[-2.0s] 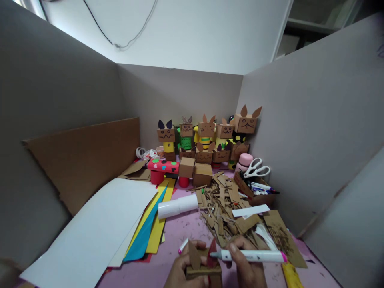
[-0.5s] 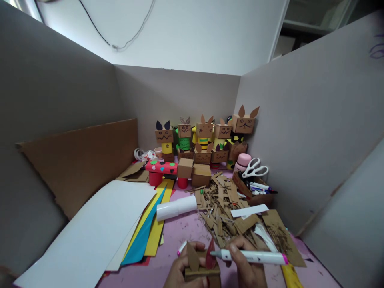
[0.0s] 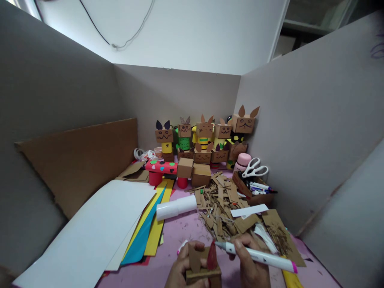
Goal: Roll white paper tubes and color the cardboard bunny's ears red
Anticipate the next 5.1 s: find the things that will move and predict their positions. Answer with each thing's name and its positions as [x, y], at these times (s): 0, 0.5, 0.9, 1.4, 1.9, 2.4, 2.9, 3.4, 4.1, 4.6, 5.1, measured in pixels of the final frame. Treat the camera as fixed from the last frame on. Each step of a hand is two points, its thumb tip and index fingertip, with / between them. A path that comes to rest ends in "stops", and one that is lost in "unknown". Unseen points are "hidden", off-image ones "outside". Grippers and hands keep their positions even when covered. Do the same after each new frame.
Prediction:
white marker with pink end: [256, 256] [261, 256] [246, 261] [246, 262] [249, 263] [252, 260] [256, 254] [254, 255] [254, 250] [252, 247] [255, 247]
left hand: [210, 282]/[212, 274] [209, 283]/[212, 271] [209, 281]/[212, 271] [209, 285]/[210, 272] [211, 280]/[206, 270] [210, 283]/[205, 273] stops
right hand: [237, 240]/[233, 256] [242, 239]/[236, 253] [227, 251]/[228, 269] [227, 251]/[227, 269] [227, 252]/[227, 270] [232, 247]/[230, 264] [238, 239]/[233, 255] [238, 242]/[233, 258] [239, 236]/[235, 256] [239, 233]/[236, 251] [241, 235]/[237, 247]

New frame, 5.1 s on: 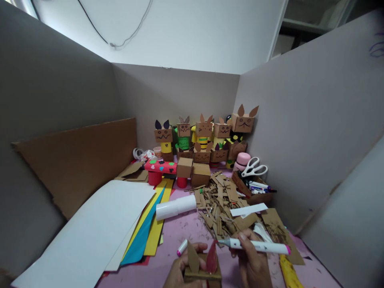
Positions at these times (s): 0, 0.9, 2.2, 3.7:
white marker with pink end: [254, 246] [250, 250] [249, 245] [247, 243]
left hand: [206, 287]/[204, 274] [208, 285]/[209, 267] [206, 284]/[209, 268] [205, 281]/[210, 262]
right hand: [240, 234]/[237, 246] [236, 238]/[234, 256] [236, 234]/[234, 251] [237, 235]/[232, 242]

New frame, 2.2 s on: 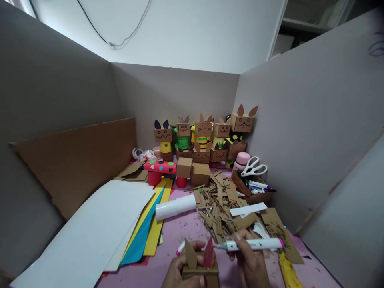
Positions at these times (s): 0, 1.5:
right hand: [236, 233]/[233, 251] [236, 235]/[232, 241]

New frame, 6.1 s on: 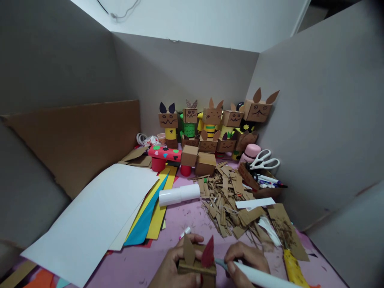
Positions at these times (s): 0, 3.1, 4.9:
white marker with pink end: [264, 279] hidden [263, 259]
left hand: [205, 281]/[210, 264] [209, 284]/[208, 269] [197, 285]/[205, 262]

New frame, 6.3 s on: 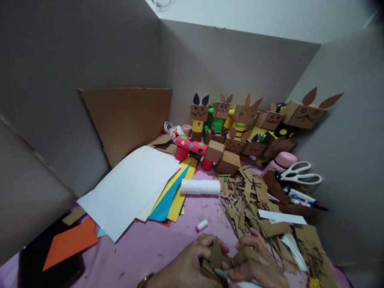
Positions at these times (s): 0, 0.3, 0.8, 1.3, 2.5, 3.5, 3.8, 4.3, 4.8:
white marker with pink end: [245, 284] [251, 283] [255, 280] [256, 287] [267, 274] [263, 280] [271, 271] [261, 286] [268, 277]
left hand: outside outside/[227, 286] outside outside outside outside outside outside/[233, 277] outside
right hand: [229, 279]/[232, 281] [228, 279]/[231, 275] [233, 272]/[234, 266] [235, 276]/[240, 282] [242, 262]/[243, 260] [237, 268]/[239, 270] [249, 257]/[251, 256] [234, 275]/[237, 279] [240, 263]/[241, 263]

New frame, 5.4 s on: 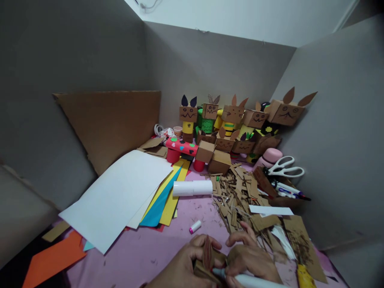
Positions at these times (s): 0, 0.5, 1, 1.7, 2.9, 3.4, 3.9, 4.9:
white marker with pink end: [252, 282] [257, 267] [244, 278] [218, 272] [234, 274] [223, 273] [242, 271] [252, 268]
left hand: outside/[228, 276] outside/[227, 284] outside/[224, 272] outside/[220, 285] outside outside/[223, 287] outside outside
right hand: [226, 272]/[231, 279] [236, 255]/[237, 260] [226, 267]/[228, 277] [220, 272]/[223, 276] [222, 267]/[224, 272] [228, 269]/[230, 279] [228, 265]/[231, 269] [231, 259]/[235, 261]

